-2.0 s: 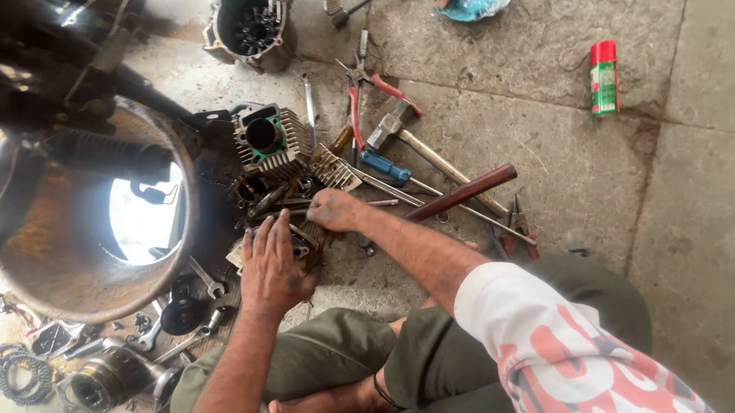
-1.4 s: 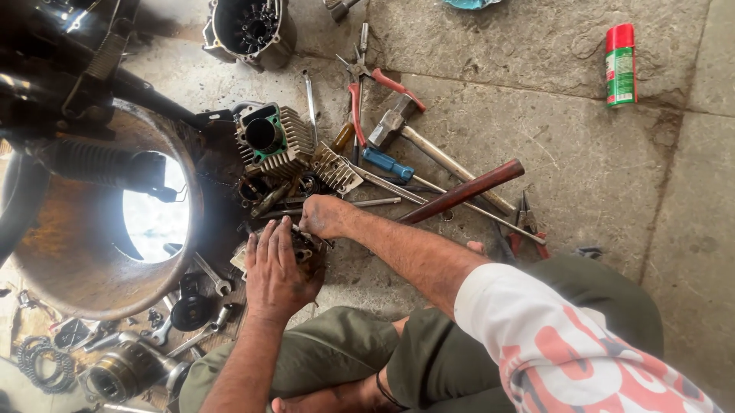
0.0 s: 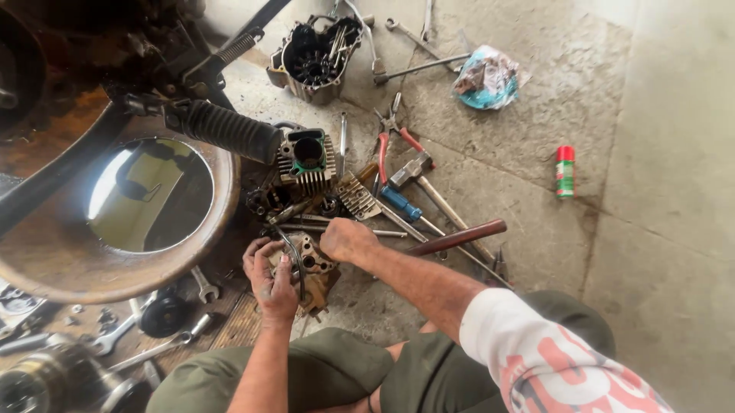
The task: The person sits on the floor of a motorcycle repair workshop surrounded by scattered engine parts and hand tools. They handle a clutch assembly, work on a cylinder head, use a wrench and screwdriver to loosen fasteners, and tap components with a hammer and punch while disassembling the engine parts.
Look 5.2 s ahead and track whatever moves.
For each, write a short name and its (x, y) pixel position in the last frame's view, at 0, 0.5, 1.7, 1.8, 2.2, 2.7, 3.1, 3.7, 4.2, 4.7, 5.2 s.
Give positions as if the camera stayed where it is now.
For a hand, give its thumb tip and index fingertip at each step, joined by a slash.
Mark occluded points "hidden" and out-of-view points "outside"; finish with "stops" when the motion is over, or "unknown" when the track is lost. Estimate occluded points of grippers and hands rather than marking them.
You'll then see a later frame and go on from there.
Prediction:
metal engine cylinder head: (303, 266) (304, 266) (299, 263) (299, 263) (298, 262) (302, 264) (307, 264) (310, 265) (315, 278) (311, 271) (309, 275)
long T-handle socket wrench: (419, 236) hidden (425, 240) (422, 237) (407, 221) (463, 224) (449, 310) (418, 307) (432, 299) (435, 296) (430, 304)
left hand: (284, 260)/(283, 247) (289, 255)/(285, 244) (284, 252)/(278, 241) (283, 252)/(278, 241) (281, 249)/(277, 239) (286, 248)/(278, 236) (296, 238)/(284, 229) (293, 238)/(286, 227) (318, 240)/(295, 235) (316, 234)/(291, 239) (316, 234)/(292, 240)
right hand: (332, 243)/(337, 246) (398, 203)/(393, 201) (358, 219)/(365, 199) (359, 220)/(367, 198) (385, 222)/(397, 216) (508, 241)/(497, 219) (525, 351)/(505, 307) (492, 357)/(460, 291) (469, 329)/(478, 316) (454, 317)/(472, 308) (450, 325)/(466, 317)

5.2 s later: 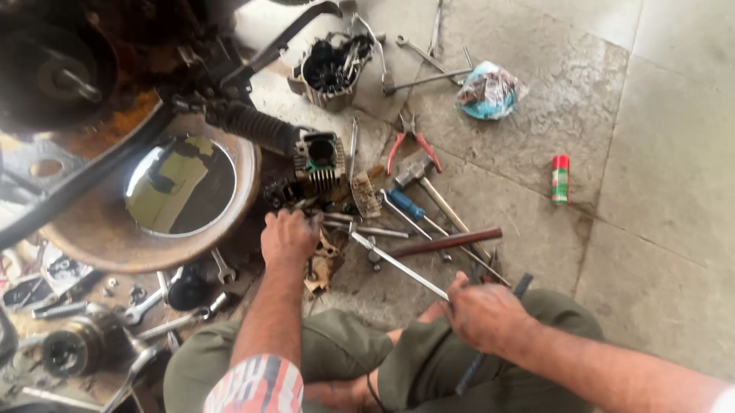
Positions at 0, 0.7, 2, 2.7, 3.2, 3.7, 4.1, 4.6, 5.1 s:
metal engine cylinder head: (316, 255) (314, 257) (306, 251) (299, 245) (306, 248) (298, 249) (286, 255) stops
long T-handle socket wrench: (427, 283) (432, 304) (425, 281) (435, 300) (581, 272) (538, 287) stops
L-shaped hex key: hidden hidden hidden (314, 229) (314, 237) (314, 245) (313, 252) (318, 242) (319, 240)
left hand: (322, 216)/(300, 221) (315, 218)/(299, 224) (311, 213)/(293, 221) (293, 204)/(286, 208) (304, 204)/(296, 208) (296, 208)/(289, 211) (285, 211)/(277, 212) (287, 211)/(278, 218) (282, 212)/(275, 220)
right hand: (446, 305)/(463, 298) (449, 312)/(463, 304) (439, 310)/(453, 280) (462, 327)/(473, 325) (582, 290)/(592, 291) (505, 230)/(501, 230) (316, 261)/(321, 266) (316, 243)/(314, 237) (319, 236)/(319, 244)

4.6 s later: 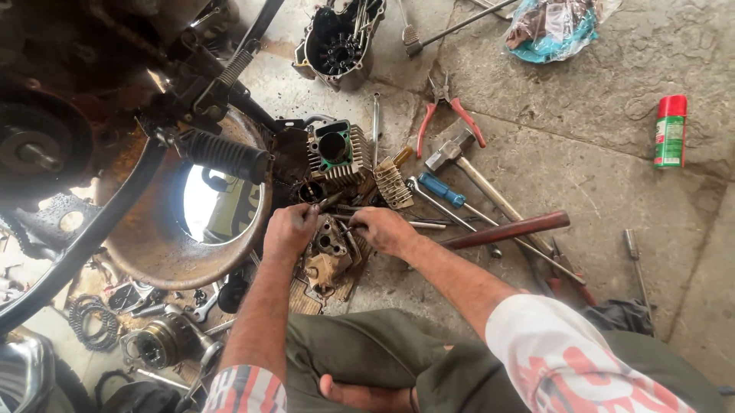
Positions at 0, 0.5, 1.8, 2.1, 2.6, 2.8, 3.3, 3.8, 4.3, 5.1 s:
L-shaped hex key: (351, 236) (353, 234) (352, 232) (356, 223) stops
right hand: (356, 233)/(355, 225) (357, 226)/(361, 231) (352, 235)/(358, 234) (364, 226)/(363, 225) (372, 208)/(371, 210) (371, 209)/(371, 213) (370, 216)/(369, 210) (394, 210)/(380, 205) (380, 202)/(373, 209) (378, 213)/(377, 202)

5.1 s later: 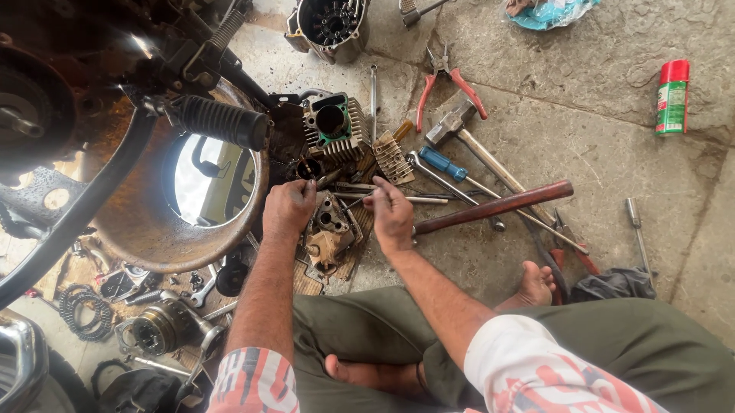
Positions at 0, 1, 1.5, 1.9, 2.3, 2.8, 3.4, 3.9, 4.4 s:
right hand: (378, 192)/(376, 181) (374, 191)/(366, 187) (376, 181)/(364, 180) (392, 184)/(381, 185) (370, 187)/(361, 184) (382, 179)/(369, 178) (393, 186)/(368, 182) (367, 186)/(372, 188) (369, 187)/(370, 185)

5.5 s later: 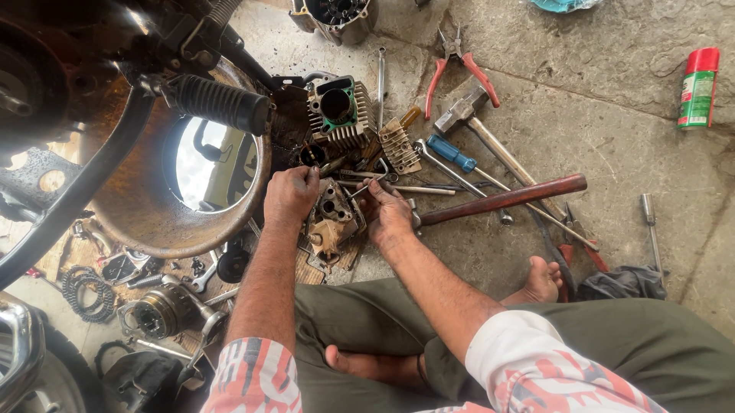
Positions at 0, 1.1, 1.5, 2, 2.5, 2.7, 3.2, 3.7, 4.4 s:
metal engine cylinder head: (331, 216) (334, 215) (339, 219) (323, 218) (322, 224) (300, 225) stops
L-shaped hex key: (366, 187) (371, 183) (379, 181) (358, 171) (358, 186) (353, 191) (360, 196) (452, 175) (392, 223)
left hand: (316, 169)/(314, 184) (317, 168)/(316, 181) (335, 180)/(315, 174) (299, 206)/(297, 189) (301, 213)/(298, 186) (288, 222)/(282, 199) (330, 232)/(324, 218) (274, 229)/(271, 223) (260, 226)/(258, 219)
right hand: (374, 179)/(374, 177) (357, 190)/(358, 176) (361, 189)/(364, 181) (335, 183)/(341, 171) (340, 197)/(344, 188) (335, 206)/(340, 193) (346, 208)/(351, 201) (437, 197)/(442, 183) (402, 252)/(407, 235)

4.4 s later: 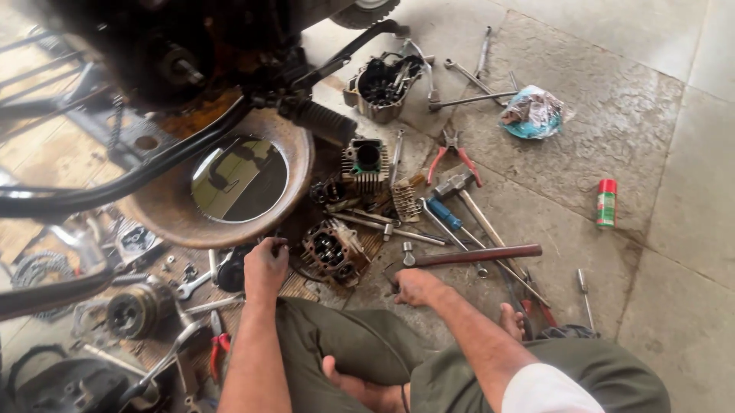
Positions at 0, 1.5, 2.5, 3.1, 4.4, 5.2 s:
metal engine cylinder head: (333, 250) (333, 250) (333, 250) (333, 250) (350, 237) (347, 239)
L-shaped hex key: (390, 275) (376, 264) (384, 262) (381, 259) (397, 278) (397, 278)
left hand: (284, 246)/(282, 240) (301, 234)/(300, 230) (227, 261)/(220, 257) (306, 225)/(305, 222) (328, 245)/(315, 241) (328, 245)/(325, 239)
right hand: (395, 302)/(400, 289) (392, 291)/(392, 271) (396, 285)/(395, 259) (396, 287)/(396, 264) (358, 257)/(356, 231) (367, 253)/(357, 238)

